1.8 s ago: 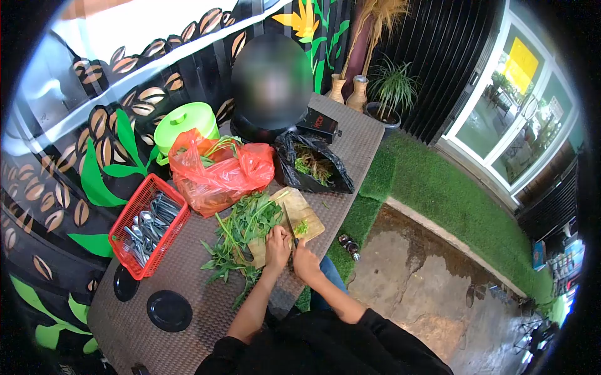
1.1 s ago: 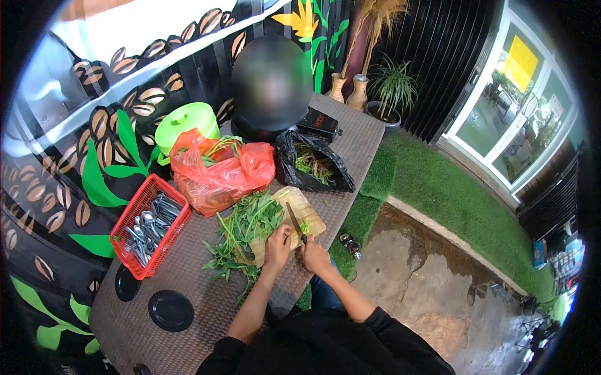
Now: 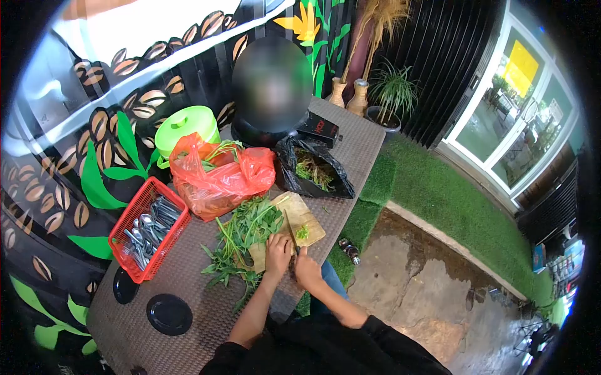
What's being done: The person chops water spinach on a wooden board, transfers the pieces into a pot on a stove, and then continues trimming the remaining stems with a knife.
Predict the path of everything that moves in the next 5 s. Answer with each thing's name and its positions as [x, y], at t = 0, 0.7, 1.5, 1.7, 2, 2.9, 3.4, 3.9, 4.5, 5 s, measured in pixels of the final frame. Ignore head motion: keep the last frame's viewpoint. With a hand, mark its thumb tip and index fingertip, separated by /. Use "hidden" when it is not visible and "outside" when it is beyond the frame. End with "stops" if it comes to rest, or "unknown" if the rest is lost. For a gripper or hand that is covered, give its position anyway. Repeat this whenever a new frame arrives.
left hand: [290, 240]/[290, 237] [289, 239]/[288, 238] [291, 233]/[289, 232] [273, 229]/[271, 226] [266, 212]/[267, 209] [275, 200]/[275, 194] [288, 243]/[288, 239] [293, 240]/[292, 236] stops
right hand: [295, 252]/[304, 250] [294, 253]/[304, 252] [304, 251]/[311, 248] [301, 254]/[308, 253] [303, 249]/[310, 247] [304, 250]/[311, 250] [307, 249]/[314, 245] [309, 251]/[315, 242] [305, 246]/[307, 239] [305, 251]/[308, 244]

